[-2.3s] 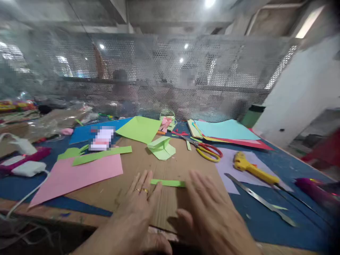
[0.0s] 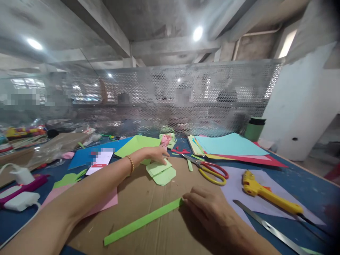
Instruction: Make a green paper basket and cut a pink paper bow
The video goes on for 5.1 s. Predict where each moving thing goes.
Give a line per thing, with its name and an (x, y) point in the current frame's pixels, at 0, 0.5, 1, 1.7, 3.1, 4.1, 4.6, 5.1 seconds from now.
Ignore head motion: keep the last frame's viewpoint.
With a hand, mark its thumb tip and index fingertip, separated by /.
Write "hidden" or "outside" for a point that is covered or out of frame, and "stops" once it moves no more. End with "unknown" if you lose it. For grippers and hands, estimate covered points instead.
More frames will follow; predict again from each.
light green folded paper basket: (161, 171) (161, 176) (160, 159) (164, 185) (171, 196) (175, 200) stops
left hand: (169, 162)/(169, 159) (169, 168)/(168, 167) (158, 148)/(156, 144) (163, 183)/(163, 168) (159, 174)/(163, 174) (158, 179)/(162, 181) (159, 177)/(161, 186) (159, 177)/(164, 178)
right hand: (189, 197)/(194, 214) (191, 198)/(195, 214) (185, 183)/(179, 169) (178, 189)/(174, 169) (181, 178)/(182, 187) (181, 179)/(181, 175) stops

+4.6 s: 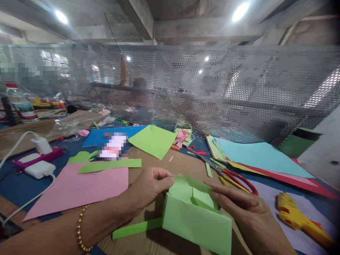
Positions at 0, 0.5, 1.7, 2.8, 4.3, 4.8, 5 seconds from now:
light green folded paper basket: (197, 212) (196, 213) (193, 215) (189, 214) (189, 220) (186, 225) (185, 219)
left hand: (179, 180)/(179, 191) (179, 180)/(183, 181) (178, 183)/(177, 178) (182, 179)/(179, 172) (181, 188)/(181, 191) (184, 192)/(184, 203) (182, 190)/(182, 200)
right hand: (209, 192)/(204, 185) (209, 190)/(204, 183) (205, 193)/(199, 186) (207, 193)/(203, 185) (204, 199)/(202, 210) (197, 199)/(199, 213) (201, 190)/(200, 209)

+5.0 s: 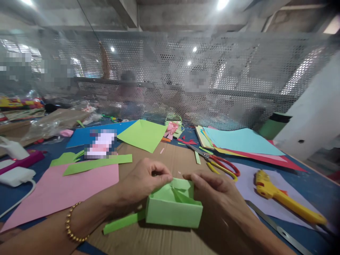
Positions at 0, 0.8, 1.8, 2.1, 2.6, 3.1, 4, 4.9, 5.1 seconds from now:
light green folded paper basket: (174, 204) (175, 206) (181, 203) (179, 205) (176, 209) (169, 206) (180, 195) (181, 189) (183, 191)
left hand: (171, 178)/(171, 187) (173, 180)/(172, 187) (167, 171)/(164, 181) (170, 178)/(167, 186) (178, 182)/(174, 188) (175, 184)/(170, 193) (167, 161)/(170, 160) (180, 189)/(179, 183) (185, 191)/(182, 186)
right hand: (189, 176)/(188, 193) (188, 177)/(191, 194) (191, 180)/(199, 198) (189, 182)/(196, 198) (187, 184)/(194, 201) (186, 177)/(189, 195) (190, 176)/(192, 187) (189, 178)/(187, 176) (190, 176)/(190, 180)

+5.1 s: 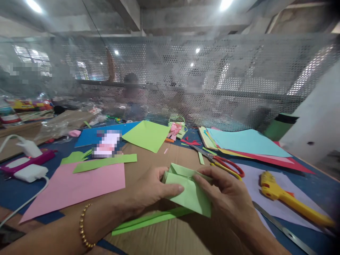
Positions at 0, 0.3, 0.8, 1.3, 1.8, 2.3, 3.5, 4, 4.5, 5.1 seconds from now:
light green folded paper basket: (188, 190) (185, 191) (183, 190) (182, 185) (181, 182) (184, 183) (183, 188) (181, 188) (182, 190) (183, 191)
left hand: (190, 189)/(187, 185) (182, 179)/(182, 183) (175, 178)/(179, 180) (179, 176)/(180, 179) (176, 173)/(179, 173) (177, 171)/(178, 166) (179, 175)/(175, 171) (172, 174)/(177, 172) (179, 173)/(176, 173) (178, 180)/(183, 173)
right hand: (194, 175)/(194, 180) (196, 182)/(193, 184) (198, 186)/(187, 179) (206, 178)/(192, 167) (199, 176)/(197, 158) (198, 177)/(195, 174) (197, 181)/(189, 179) (195, 184)/(187, 179) (199, 186)/(189, 182) (191, 182)/(190, 193)

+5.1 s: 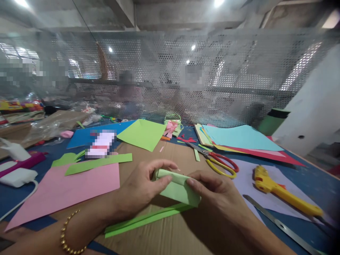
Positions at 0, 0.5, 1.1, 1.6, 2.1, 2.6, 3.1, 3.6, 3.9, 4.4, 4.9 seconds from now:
light green folded paper basket: (178, 188) (177, 196) (175, 194) (177, 201) (175, 200) (177, 201) (180, 198) (177, 202) (177, 202) (179, 196) (176, 201)
left hand: (172, 178)/(177, 171) (179, 185)/(176, 192) (177, 180)/(173, 188) (180, 185)/(179, 192) (178, 180)/(174, 190) (171, 185)/(166, 192) (164, 180)/(159, 187) (177, 187)/(172, 198) (177, 186)/(171, 197) (173, 181)/(167, 189) (177, 185)/(173, 195)
right hand: (185, 179)/(185, 190) (182, 186)/(185, 199) (187, 179)/(195, 198) (180, 185)/(185, 202) (181, 187)/(188, 205) (183, 186)/(191, 206) (186, 184)/(193, 203) (182, 186)/(190, 205) (181, 186)/(190, 205) (187, 182)/(195, 202) (182, 183)/(183, 201)

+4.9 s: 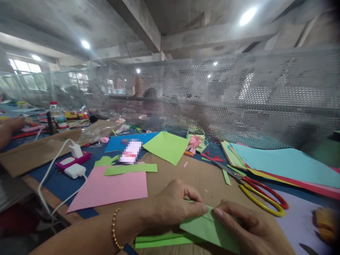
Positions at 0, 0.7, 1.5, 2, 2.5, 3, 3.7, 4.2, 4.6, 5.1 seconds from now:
light green folded paper basket: (209, 227) (208, 224) (206, 219) (203, 227) (205, 224) (208, 218) (211, 216) (207, 221) (210, 216) (209, 214)
left hand: (209, 208)/(204, 218) (207, 207)/(202, 220) (206, 206)/(200, 217) (210, 210)/(205, 220) (207, 206)/(201, 216) (201, 198)/(195, 206) (197, 192)/(192, 199) (211, 204)/(201, 215) (204, 195)/(196, 206) (202, 194)/(196, 203)
right hand: (216, 207)/(216, 229) (217, 204)/(220, 223) (218, 205)/(222, 225) (214, 210)/(218, 230) (216, 209)/(222, 230) (221, 206)/(226, 226) (224, 204)/(226, 221) (219, 206)/(224, 226) (222, 203)/(223, 220) (221, 203)/(223, 220)

